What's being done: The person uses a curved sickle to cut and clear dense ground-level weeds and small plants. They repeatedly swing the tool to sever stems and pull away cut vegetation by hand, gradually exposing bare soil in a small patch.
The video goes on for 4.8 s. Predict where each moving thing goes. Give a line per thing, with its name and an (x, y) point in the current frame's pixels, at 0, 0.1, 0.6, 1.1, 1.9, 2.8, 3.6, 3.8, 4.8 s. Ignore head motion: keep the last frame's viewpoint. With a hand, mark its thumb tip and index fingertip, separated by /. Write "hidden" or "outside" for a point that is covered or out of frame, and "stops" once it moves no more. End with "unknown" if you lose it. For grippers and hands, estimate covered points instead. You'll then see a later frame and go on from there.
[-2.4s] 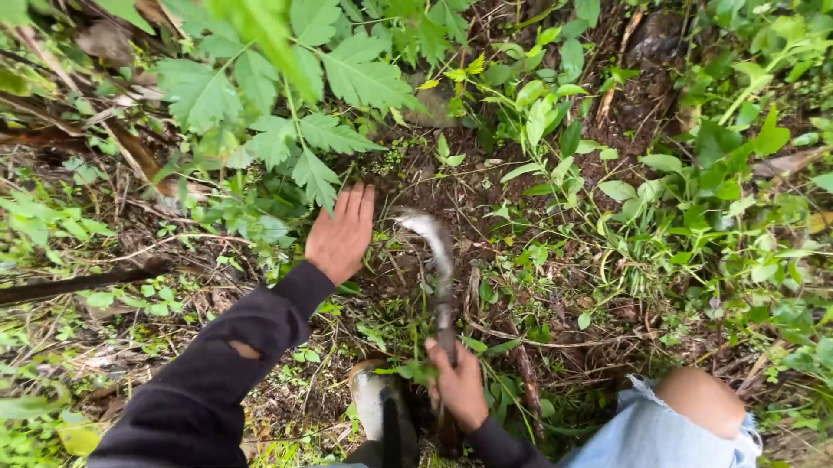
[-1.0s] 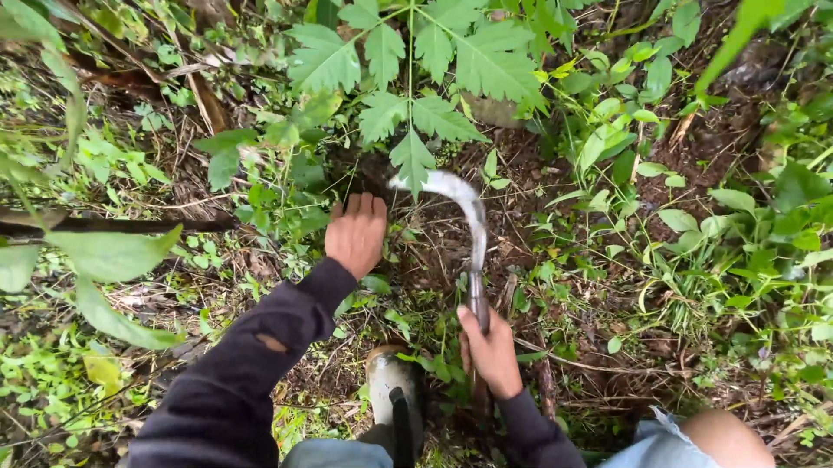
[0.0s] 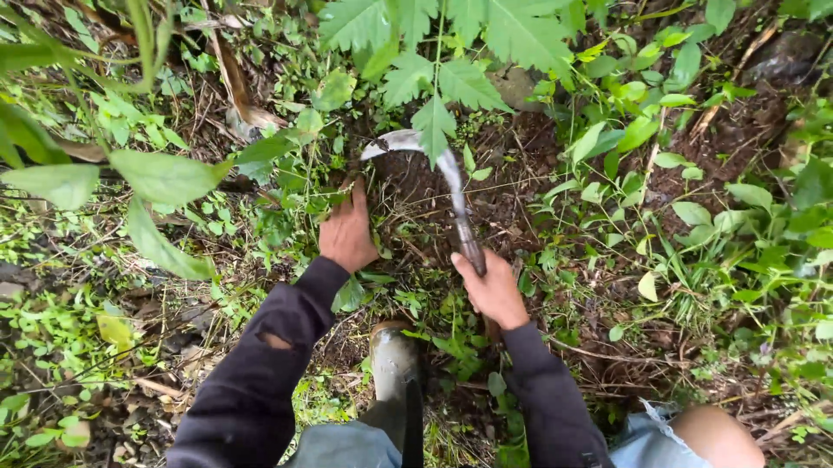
curved sickle: (459, 212) (459, 234) (504, 291) (518, 331) (516, 328) (645, 337) (566, 334) (558, 322) (540, 350)
bunch of leafy weeds: (286, 189) (293, 192) (328, 228) (359, 236) (403, 195) (397, 142) (396, 250) (395, 246) (372, 269)
left hand: (354, 244)/(358, 186) (356, 240)/(362, 194) (406, 256)/(413, 239) (437, 275)/(449, 252) (459, 262)/(484, 237) (472, 167)/(505, 130) (468, 282)/(486, 238) (459, 291)/(472, 264) (436, 306)/(439, 303)
right hand: (459, 261)/(469, 280) (462, 280)/(472, 296) (497, 332)/(503, 352) (509, 379)/(518, 395) (519, 389)/(522, 398) (612, 398)/(612, 408) (551, 387)/(551, 393) (544, 375)/(548, 387) (534, 407)/(535, 403)

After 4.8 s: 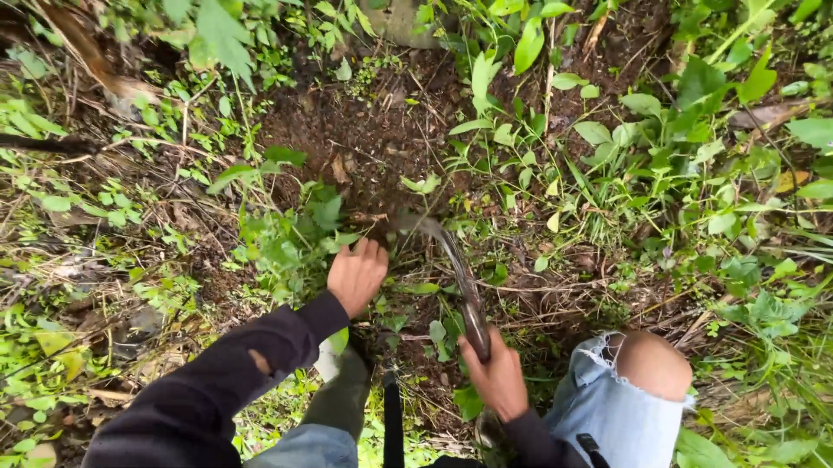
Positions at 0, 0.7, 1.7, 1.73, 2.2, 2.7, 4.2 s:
curved sickle: (467, 289) (436, 271) (439, 301) (440, 301) (423, 288) (457, 326) (464, 322)
bunch of leafy weeds: (293, 234) (262, 253) (265, 263) (268, 256) (285, 269) (280, 261) (307, 232)
left hand: (366, 262)/(368, 259) (343, 262)/(335, 214) (351, 275)/(349, 267) (355, 280)/(354, 272) (368, 297)/(368, 292) (349, 297)/(366, 279) (368, 299)/(391, 287)
right hand: (464, 343)/(468, 340) (440, 324)/(447, 319) (451, 356)/(459, 357) (454, 360)/(463, 361) (441, 340)/(450, 341) (475, 387)/(488, 387) (486, 373)/(490, 379)

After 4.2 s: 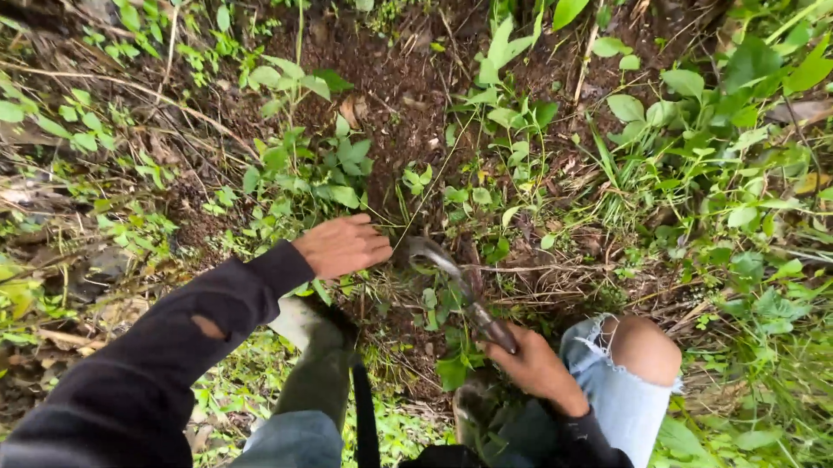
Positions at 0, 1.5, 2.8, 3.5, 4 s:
curved sickle: (466, 292) (482, 241) (742, 180) (642, 184) (577, 232)
bunch of leafy weeds: (306, 179) (308, 168) (396, 23) (457, 100) (434, 78)
left hand: (365, 259)/(390, 249) (394, 214)/(406, 202) (472, 139)/(479, 143) (507, 177)/(519, 177) (480, 155)/(507, 153)
right hand: (484, 346)/(487, 352) (470, 299)/(477, 315) (665, 241)/(657, 252) (592, 240)/(589, 251) (544, 278)/(540, 282)

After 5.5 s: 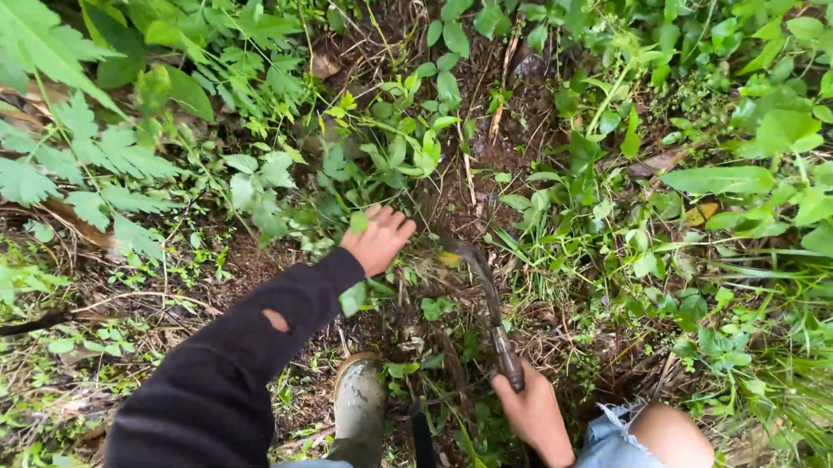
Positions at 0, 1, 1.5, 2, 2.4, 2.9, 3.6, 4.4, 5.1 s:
curved sickle: (495, 316) (496, 284) (458, 304) (463, 318) (539, 335) (611, 344) (557, 301) (500, 280) (463, 171)
bunch of leafy weeds: (319, 202) (308, 197) (320, 208) (332, 203) (375, 188) (516, 185) (538, 186) (525, 184) (525, 184)
left hand: (391, 241)/(404, 227) (366, 251)/(386, 235) (379, 255)/(401, 237) (388, 247)/(414, 234) (464, 235)/(481, 241) (537, 267)/(571, 267) (483, 297)/(509, 292) (414, 215)/(397, 190) (408, 223)/(404, 219)
right hand: (495, 378)/(500, 385) (472, 342)/(474, 346) (450, 349)/(449, 356) (452, 372)/(454, 379) (516, 402)/(525, 408) (568, 394)/(575, 402) (548, 362)/(572, 360) (475, 336)/(487, 339) (462, 211)/(476, 228)

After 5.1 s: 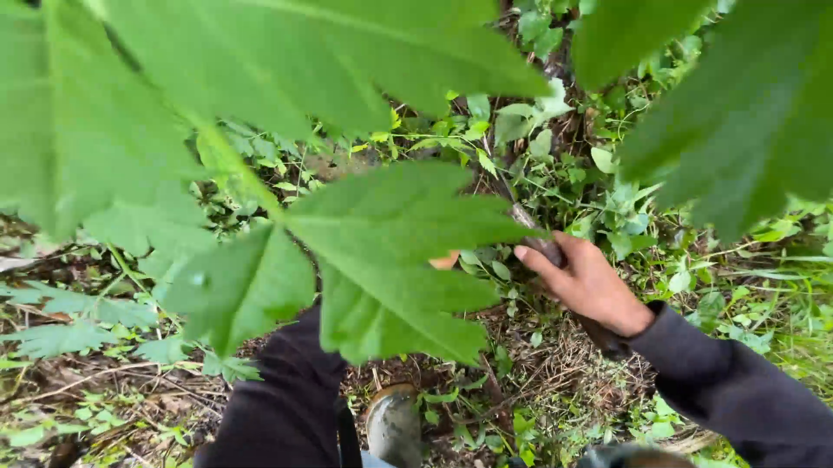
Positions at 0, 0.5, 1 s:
curved sickle: (519, 212) (506, 247) (486, 273)
left hand: (424, 247)/(418, 242) (403, 230)/(378, 202) (363, 234)/(371, 216)
right hand: (526, 258)/(537, 271) (499, 303)/(505, 318) (493, 319)/(496, 320)

